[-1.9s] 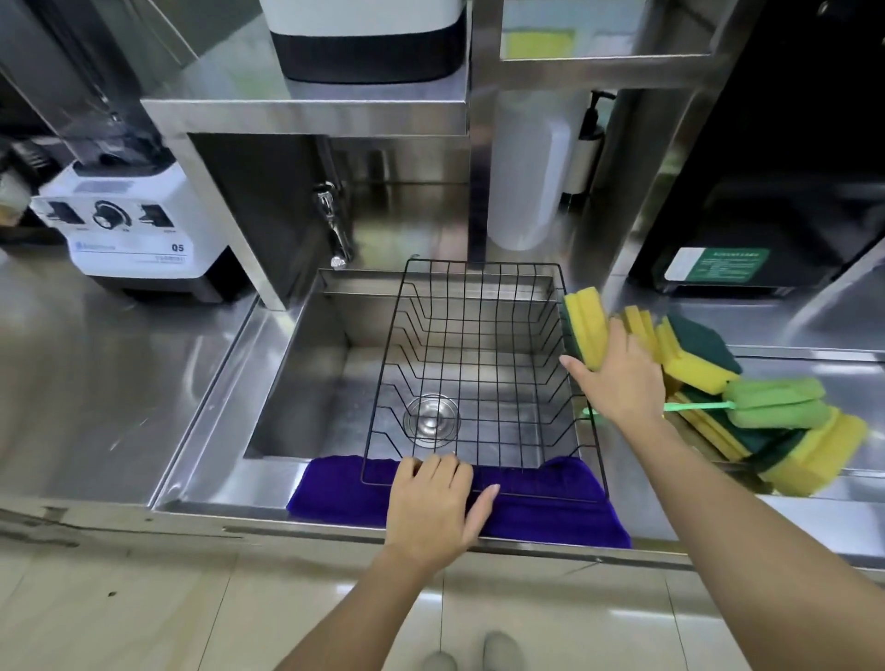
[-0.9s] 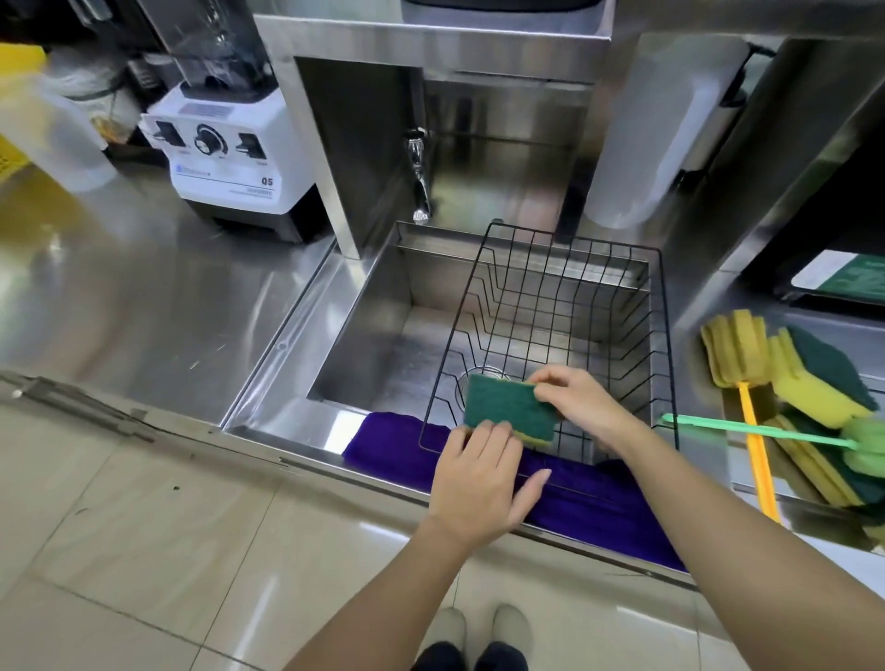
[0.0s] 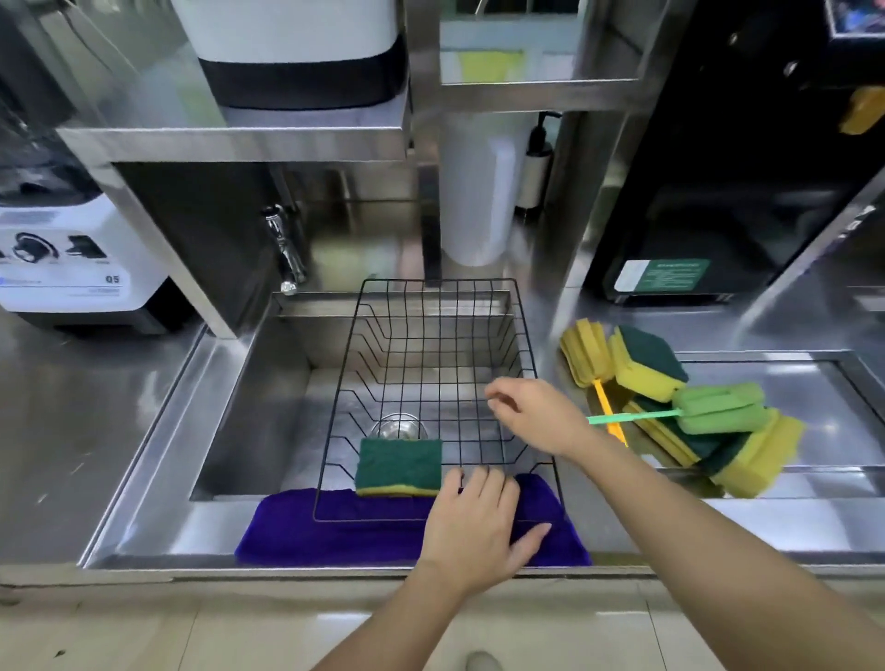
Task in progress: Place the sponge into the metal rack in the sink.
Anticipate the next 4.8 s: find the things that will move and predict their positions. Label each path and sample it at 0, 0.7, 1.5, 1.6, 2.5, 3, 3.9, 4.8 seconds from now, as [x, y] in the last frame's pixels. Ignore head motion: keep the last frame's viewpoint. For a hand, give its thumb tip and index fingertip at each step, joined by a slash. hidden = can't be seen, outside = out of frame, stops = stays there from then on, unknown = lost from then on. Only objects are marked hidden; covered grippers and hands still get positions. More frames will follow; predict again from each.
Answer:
dark green and yellow sponge: [647, 362] [639, 350] [453, 359] [431, 376] [401, 412] stops
thin green and yellow sponge: [678, 433] [678, 433] [678, 433] [678, 433] [678, 433] [678, 433] [666, 379] [484, 316]
left hand: [539, 513]/[497, 487] [545, 513]/[508, 498] [455, 489]/[417, 492] [455, 489]/[417, 492] [457, 489]/[417, 493] [563, 512]/[524, 493] [565, 521]/[521, 502] [458, 491]/[414, 489]
right hand: [490, 400]/[482, 394] [638, 377]/[657, 343] [454, 360]/[454, 339] [433, 389]/[430, 364] [427, 421]/[418, 413] [532, 350]/[524, 332] [640, 367]/[685, 343] [500, 300]/[513, 320]

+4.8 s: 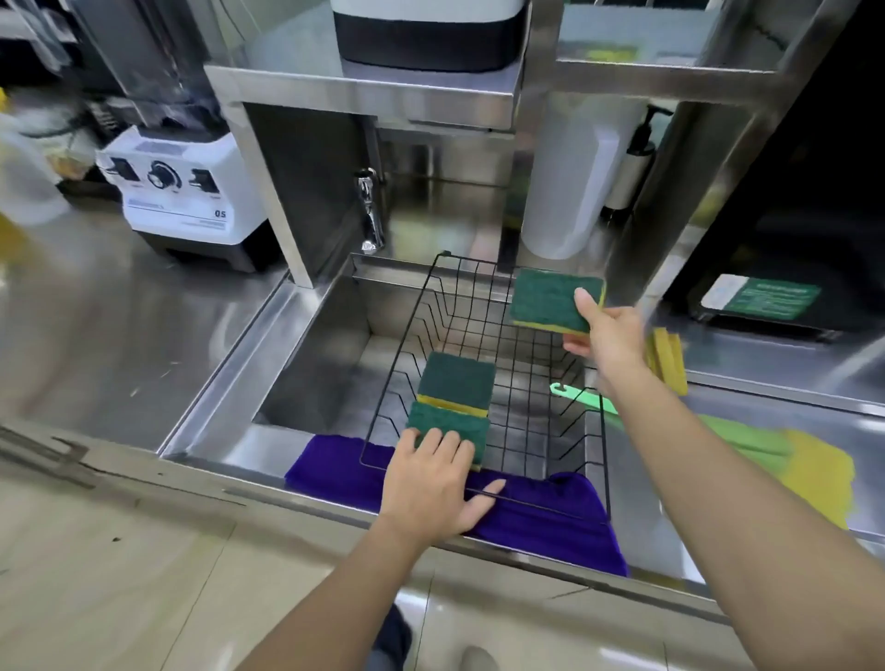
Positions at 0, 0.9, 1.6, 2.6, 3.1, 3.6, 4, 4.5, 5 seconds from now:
thin green and yellow sponge: [556, 302] [463, 340] stops
thick yellow and green sponge: [817, 475] [817, 475] [817, 475] outside [633, 301] [503, 294] [474, 290] [466, 308] [471, 309]
left hand: [497, 470]/[454, 458] [491, 468]/[456, 465] [581, 526]/[549, 486] [607, 522]/[566, 489] [507, 483]/[468, 464] [502, 476]/[462, 463] stops
right hand: [574, 290]/[582, 315] [483, 337]/[494, 362] [595, 332]/[596, 333] [822, 401]/outside [614, 330]/[637, 317] [522, 292]/[528, 281] [484, 297]/[490, 288] [482, 327]/[484, 322] [495, 321]/[502, 314]

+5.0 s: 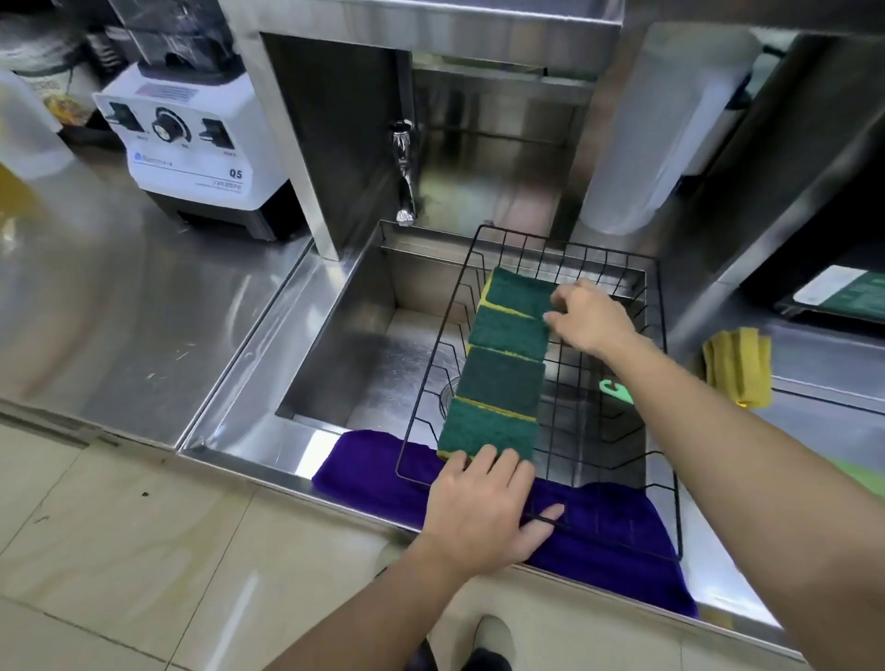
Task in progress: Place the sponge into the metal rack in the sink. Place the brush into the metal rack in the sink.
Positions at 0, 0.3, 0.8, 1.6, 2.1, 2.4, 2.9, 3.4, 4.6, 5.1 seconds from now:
green sponge brush: [843, 470] [843, 470] [764, 460] [824, 402] [749, 301] [600, 355] [563, 378] [571, 385] stops
yellow sponge brush with orange handle: [741, 387] [741, 387] [741, 387] [853, 504] outside outside outside outside [810, 366] [614, 384]
left hand: [553, 493]/[511, 481] [564, 511]/[524, 476] [650, 547]/[602, 505] [654, 545]/[604, 508] [618, 532]/[579, 488] [610, 528]/[571, 492] [603, 528]/[565, 496] [628, 540]/[585, 498] [677, 557]/[620, 524] [689, 527]/[640, 502]
right hand: [547, 309]/[553, 300] [666, 325]/[662, 325] [722, 449]/[708, 426] [788, 406]/[771, 392] [702, 282]/[696, 325] [578, 347]/[591, 371] [547, 386]/[554, 411] [711, 324]/[702, 332] [754, 343]/[760, 360] [617, 388]/[607, 376]

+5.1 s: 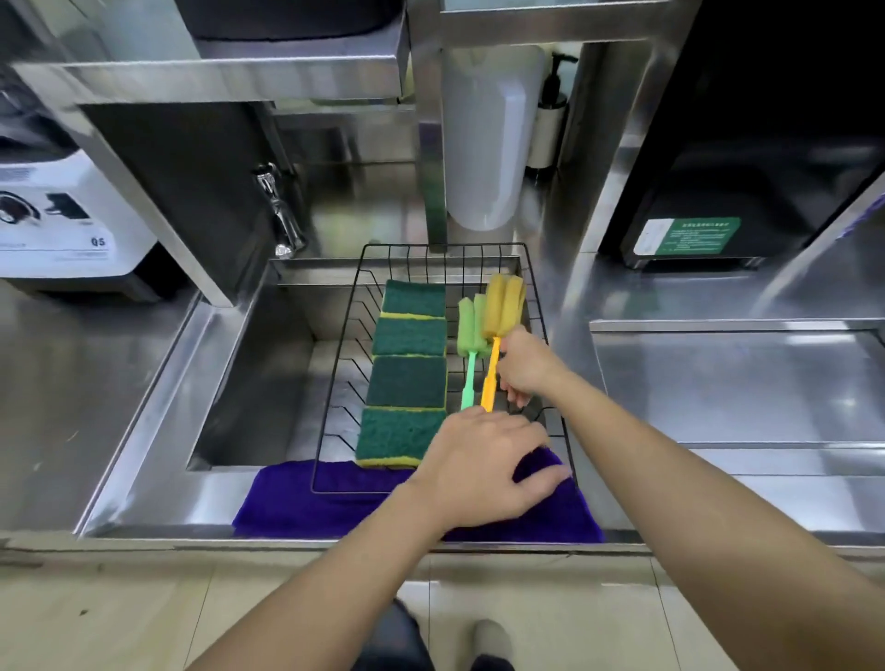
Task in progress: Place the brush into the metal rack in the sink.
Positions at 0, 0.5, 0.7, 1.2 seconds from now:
left hand: [564, 460]/[531, 453] [480, 334]/[463, 280] [494, 345]/[479, 270] [482, 352]/[474, 306]
right hand: [507, 362]/[500, 354] [483, 334]/[505, 271] [481, 344]/[501, 268] [487, 345]/[492, 283]

